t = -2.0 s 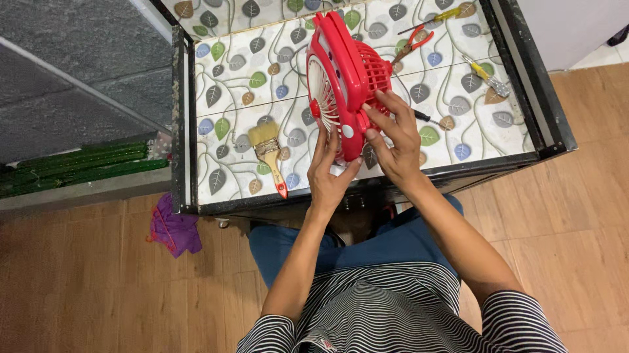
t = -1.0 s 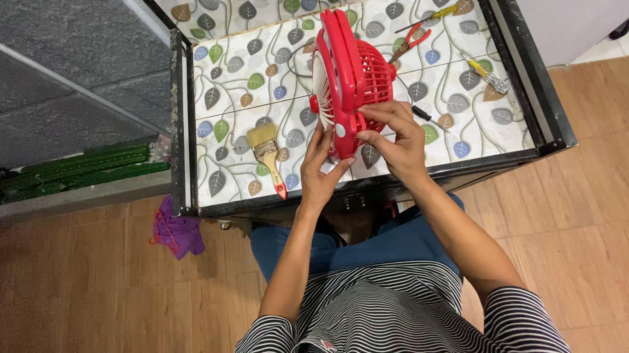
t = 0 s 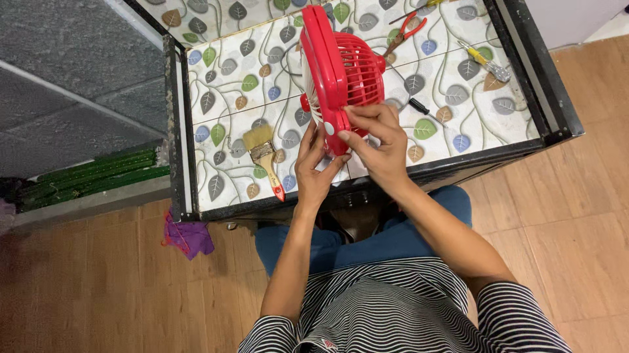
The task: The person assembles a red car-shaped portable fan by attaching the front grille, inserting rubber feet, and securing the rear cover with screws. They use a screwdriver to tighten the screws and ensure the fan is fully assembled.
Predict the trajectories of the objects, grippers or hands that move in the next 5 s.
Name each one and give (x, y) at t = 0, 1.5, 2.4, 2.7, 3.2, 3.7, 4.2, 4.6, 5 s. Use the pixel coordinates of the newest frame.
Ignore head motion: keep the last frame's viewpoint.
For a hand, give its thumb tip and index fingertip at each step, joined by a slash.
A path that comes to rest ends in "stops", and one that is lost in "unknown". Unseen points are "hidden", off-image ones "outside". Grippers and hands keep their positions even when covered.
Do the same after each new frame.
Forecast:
red portable fan: (340, 76) (340, 75) (348, 70) (336, 76) (334, 95) (332, 117) (332, 116) (334, 122) (330, 121)
left hand: (346, 157)/(323, 124) (356, 145)/(317, 114) (345, 125)/(314, 97) (332, 121)/(302, 96) (300, 138)/(290, 108) (287, 149)/(289, 111) (287, 151)/(288, 112) (288, 151)/(289, 113) (286, 146)/(276, 103)
right hand: (342, 137)/(346, 116) (342, 124)/(354, 104) (333, 130)/(342, 106) (360, 119)/(366, 94) (388, 77)/(399, 33) (366, 91)/(353, 60) (371, 77)/(358, 64) (373, 83)/(362, 72) (372, 81)/(360, 70)

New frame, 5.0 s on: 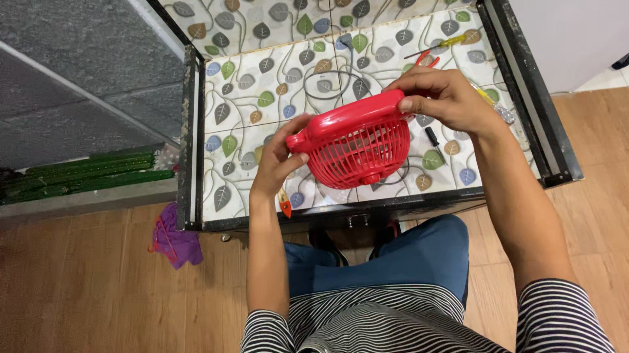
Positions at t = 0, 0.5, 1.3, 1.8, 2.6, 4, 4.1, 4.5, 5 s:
red portable fan: (355, 138) (357, 137) (360, 136) (361, 122) (365, 110) (379, 107) stops
small black-handled screwdriver: (432, 138) (432, 138) (432, 138) (432, 138) (432, 138) (363, 157) (362, 157) (361, 158) (356, 159)
left hand: (308, 158)/(302, 115) (327, 139)/(320, 110) (326, 139)/(319, 108) (312, 141)/(304, 119) (321, 136)/(310, 117) (338, 140)/(326, 121) stops
right hand: (401, 105)/(389, 93) (406, 100)/(391, 88) (423, 111)/(412, 98) (416, 82)/(406, 74) (431, 98)/(439, 96) (369, 169)/(373, 161) (368, 171)/(371, 163) (368, 172)/(370, 162) (360, 165)/(364, 152)

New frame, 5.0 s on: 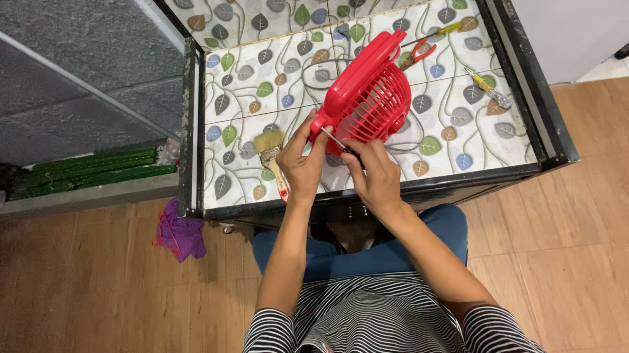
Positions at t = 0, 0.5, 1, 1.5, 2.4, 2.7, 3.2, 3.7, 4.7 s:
right hand: (348, 153)/(351, 140) (346, 148)/(356, 138) (344, 148)/(356, 135) (346, 146)/(355, 137) (352, 152)/(354, 140) (357, 143)/(355, 137) (349, 144)/(352, 142) (354, 150)/(356, 140) (347, 137)/(341, 135)

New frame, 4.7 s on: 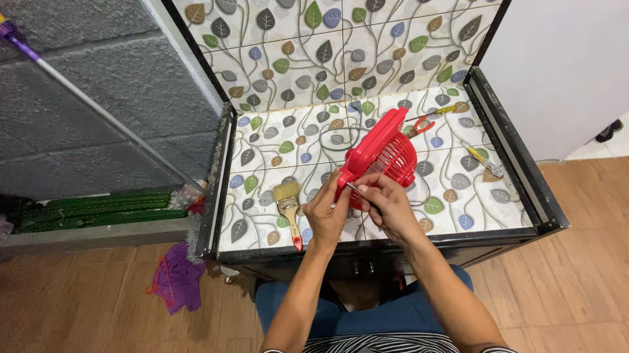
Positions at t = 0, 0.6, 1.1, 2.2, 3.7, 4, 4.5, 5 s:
small black-handled screwdriver: (358, 190) (373, 197) (364, 191) (353, 185) (421, 223) (378, 238) (366, 232) (391, 224)
left hand: (347, 187)/(340, 169) (345, 186)/(338, 172) (344, 184)/(339, 169) (344, 182)/(339, 168) (273, 205)/(270, 199) (270, 207)/(266, 204) (308, 217)/(309, 213) (359, 212)/(366, 207)
right hand: (363, 187)/(358, 186) (370, 201)/(370, 190) (363, 193)/(364, 186) (358, 195)/(359, 187) (422, 229)/(420, 218) (379, 245)/(374, 233) (368, 237)/(360, 223) (399, 233)/(398, 223)

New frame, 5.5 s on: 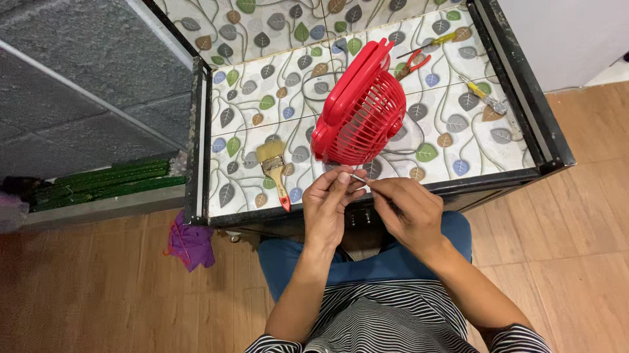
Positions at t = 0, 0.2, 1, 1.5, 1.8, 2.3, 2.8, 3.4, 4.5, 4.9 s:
small black-handled screwdriver: (366, 181) (366, 178) hidden hidden hidden (362, 118) (362, 117) (359, 109) (355, 108) (358, 114)
left hand: (344, 177)/(351, 169) (345, 171)/(354, 164) (331, 126)/(308, 95) (337, 117)/(333, 92) (339, 115)/(331, 89) (344, 109)/(333, 88) (345, 109)/(334, 87) (348, 117)/(334, 88) stops
right hand: (377, 192)/(374, 180) (377, 188)/(365, 166) (366, 125)/(359, 106) (361, 126)/(351, 107) (361, 124)/(352, 106) (365, 123)/(354, 102) (361, 118)/(354, 103) (366, 116)/(365, 108) (364, 116)/(361, 106) (359, 118)/(359, 111)

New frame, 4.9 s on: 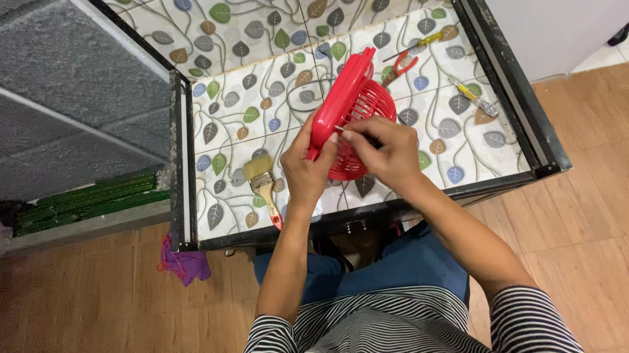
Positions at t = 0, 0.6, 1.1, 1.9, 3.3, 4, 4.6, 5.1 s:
red portable fan: (351, 112) (342, 115) (337, 133) (340, 134) (349, 135) stops
small black-handled screwdriver: (348, 131) (335, 126) (314, 126) (309, 131) (313, 133) (312, 132) (318, 131) (323, 130)
left hand: (334, 137)/(318, 108) (326, 136)/(307, 112) (306, 135)/(295, 118) (303, 137)/(294, 121) (298, 139)/(293, 123) (303, 140)/(294, 123) stops
right hand: (350, 136)/(349, 128) (347, 138)/(339, 127) (333, 136)/(319, 121) (326, 143)/(314, 124) (346, 160)/(316, 138) (334, 152)/(316, 131) (323, 146)/(338, 132) (327, 143)/(340, 128)

